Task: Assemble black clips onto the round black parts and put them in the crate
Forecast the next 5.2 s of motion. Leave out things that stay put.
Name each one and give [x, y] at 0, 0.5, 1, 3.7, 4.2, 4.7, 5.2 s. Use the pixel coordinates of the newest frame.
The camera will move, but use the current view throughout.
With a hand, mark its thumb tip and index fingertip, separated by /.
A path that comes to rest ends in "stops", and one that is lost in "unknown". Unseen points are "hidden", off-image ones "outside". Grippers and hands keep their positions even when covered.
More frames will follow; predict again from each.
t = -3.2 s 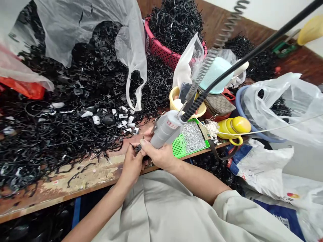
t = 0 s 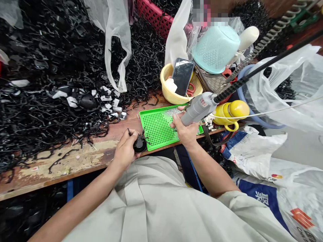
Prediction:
grey electric screwdriver: [197, 110] [189, 106] hidden [109, 99] [110, 88] stops
left hand: [139, 134]/[139, 136] [140, 135]/[139, 138] [140, 137]/[139, 139] outside [48, 177]/[45, 174] [68, 167]/[71, 156] outside
right hand: [175, 116]/[178, 113] [151, 118]/[154, 109] unknown

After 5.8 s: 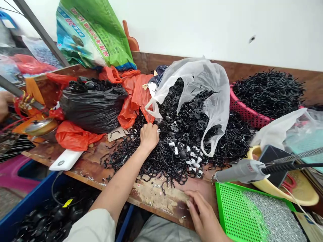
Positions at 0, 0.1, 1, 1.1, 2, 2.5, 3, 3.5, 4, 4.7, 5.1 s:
round black part: hidden hidden hidden hidden hidden hidden hidden hidden [183, 167] [163, 209] [163, 199]
small white and black clip: [158, 131] [154, 131] [178, 181] [181, 183] [183, 183] [184, 184] [182, 182] [181, 182] [190, 182] hidden hidden
left hand: [160, 131]/[158, 130] [157, 133]/[155, 132] [180, 186]/[179, 176] [182, 188]/[182, 179] [186, 189]/[183, 179] [185, 190]/[187, 183] [185, 186]/[184, 180] [160, 134]/[153, 125] [184, 167]/[180, 155] [167, 205]/[163, 198] [166, 200]/[161, 190]
right hand: [192, 205]/[186, 196] [192, 202]/[187, 191] [188, 184]/[187, 185] [190, 181]/[188, 180] [190, 183]/[190, 186] [188, 186]/[189, 186] [186, 188]/[181, 180] [183, 190]/[184, 179] [190, 192]/[195, 180] [173, 207]/[171, 196] [174, 191]/[173, 193]

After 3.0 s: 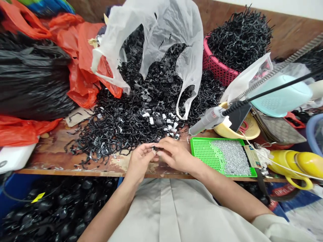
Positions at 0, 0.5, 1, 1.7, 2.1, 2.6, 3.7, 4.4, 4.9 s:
round black part: hidden hidden [152, 136] [139, 176] [138, 168] [147, 166] [154, 173] [158, 173] [157, 179]
thin bent black clip arm: hidden hidden hidden hidden hidden hidden [159, 159] [152, 157] [153, 167]
left hand: [158, 152]/[158, 147] [127, 108]/[116, 99] [152, 135]/[148, 125] [142, 172]/[139, 168] [141, 169]/[136, 161] [152, 166]/[148, 161] [158, 172]/[153, 164] [161, 170]/[156, 166] [155, 174]/[156, 173]
right hand: [158, 154]/[153, 148] [156, 156]/[155, 146] [160, 156]/[163, 144] [149, 171]/[146, 164] [148, 159]/[148, 161] [153, 160]/[151, 158] [165, 150]/[164, 145] [160, 162]/[167, 168] [159, 167]/[168, 173]

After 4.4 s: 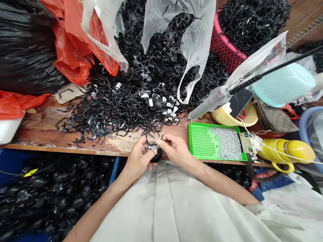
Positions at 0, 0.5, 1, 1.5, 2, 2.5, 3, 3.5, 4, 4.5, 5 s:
round black part: [155, 153] [153, 157] [127, 148] [136, 152] [112, 154] [122, 149] [125, 144] [138, 145] [145, 151] [147, 155] [143, 133]
thin bent black clip arm: [149, 138] [150, 147] [116, 139] [125, 144] [95, 151] [108, 146] [114, 144] hidden hidden hidden hidden
thin bent black clip arm: hidden hidden hidden hidden hidden hidden [126, 129] [147, 132] hidden hidden hidden
left hand: [158, 150]/[153, 146] [152, 153]/[153, 152] [124, 141]/[126, 139] [132, 143]/[134, 145] [105, 147]/[108, 147] [116, 142]/[118, 143] [119, 141]/[123, 137] [134, 138]/[135, 137] [144, 140]/[145, 142] [146, 141]/[147, 144] [140, 125]/[142, 128]
right hand: [157, 143]/[164, 148] [156, 147]/[165, 153] [150, 147]/[150, 145] [148, 131]/[147, 129] [146, 117]/[143, 114] [109, 113]/[110, 112] [126, 132]/[128, 131] [150, 131]/[148, 126] [150, 149]/[143, 147] [151, 154]/[143, 149] [164, 98]/[159, 92]

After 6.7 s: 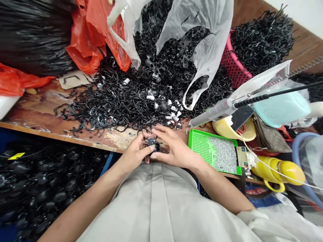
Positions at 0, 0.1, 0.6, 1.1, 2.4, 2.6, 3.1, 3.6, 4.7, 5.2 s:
grey electric screwdriver: [213, 112] [213, 112] [213, 112] [213, 112] [213, 112] [219, 107] [237, 130] [269, 137] [265, 140] [224, 138]
round black part: [153, 145] [151, 146] [153, 145] [152, 145] [167, 137] [185, 147] [190, 148] [188, 150] [184, 147] [182, 146]
small black cover clip: [151, 141] [149, 141] [150, 139] [151, 143] [164, 131] [183, 140] [188, 141] [187, 143] [182, 141] hidden
left hand: [156, 147]/[154, 139] [154, 147]/[152, 140] [153, 144]/[152, 138] [154, 151]/[152, 132] [173, 135]/[166, 129] [190, 146]/[181, 140] [196, 147]/[186, 141] [194, 148]/[185, 143] [190, 146]/[182, 142] [190, 146]/[183, 143]
right hand: [154, 155]/[151, 131] [158, 145]/[157, 127] [165, 143]/[163, 133] [163, 153]/[161, 148] [231, 127]/[224, 121] [204, 119]/[210, 105] [215, 133]/[213, 130] [231, 137]/[226, 130] [221, 138]/[217, 130] [197, 141]/[199, 138]

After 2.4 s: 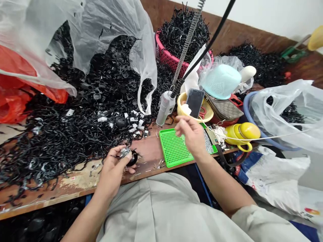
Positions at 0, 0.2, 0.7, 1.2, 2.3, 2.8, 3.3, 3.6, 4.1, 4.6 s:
grey electric screwdriver: [166, 108] [163, 108] [187, 122] [202, 122] [198, 127] [175, 137] [200, 112] [199, 112] [204, 120] [203, 118]
round black part: [130, 157] [151, 158] [159, 156] [159, 159] [154, 158] [152, 157] [161, 153] [162, 157] [164, 160] [164, 162]
small black cover clip: [125, 153] [147, 153] [155, 150] [155, 153] [151, 153] hidden hidden hidden hidden hidden
left hand: [133, 154]/[128, 148] [154, 156]/[148, 152] [162, 153]/[155, 150] [162, 154]/[155, 152] [158, 154]/[152, 153] [158, 154]/[153, 153] [160, 146]/[157, 147] [161, 148]/[159, 152] [164, 152]/[160, 155] [163, 152]/[161, 156]
right hand: [179, 123]/[174, 119] [156, 124]/[159, 108] [171, 133]/[172, 130] [177, 135]/[175, 128] [167, 140]/[167, 132] [153, 151]/[156, 146] [185, 118]/[186, 114] [183, 118]/[184, 115] [177, 133]/[173, 126] unknown

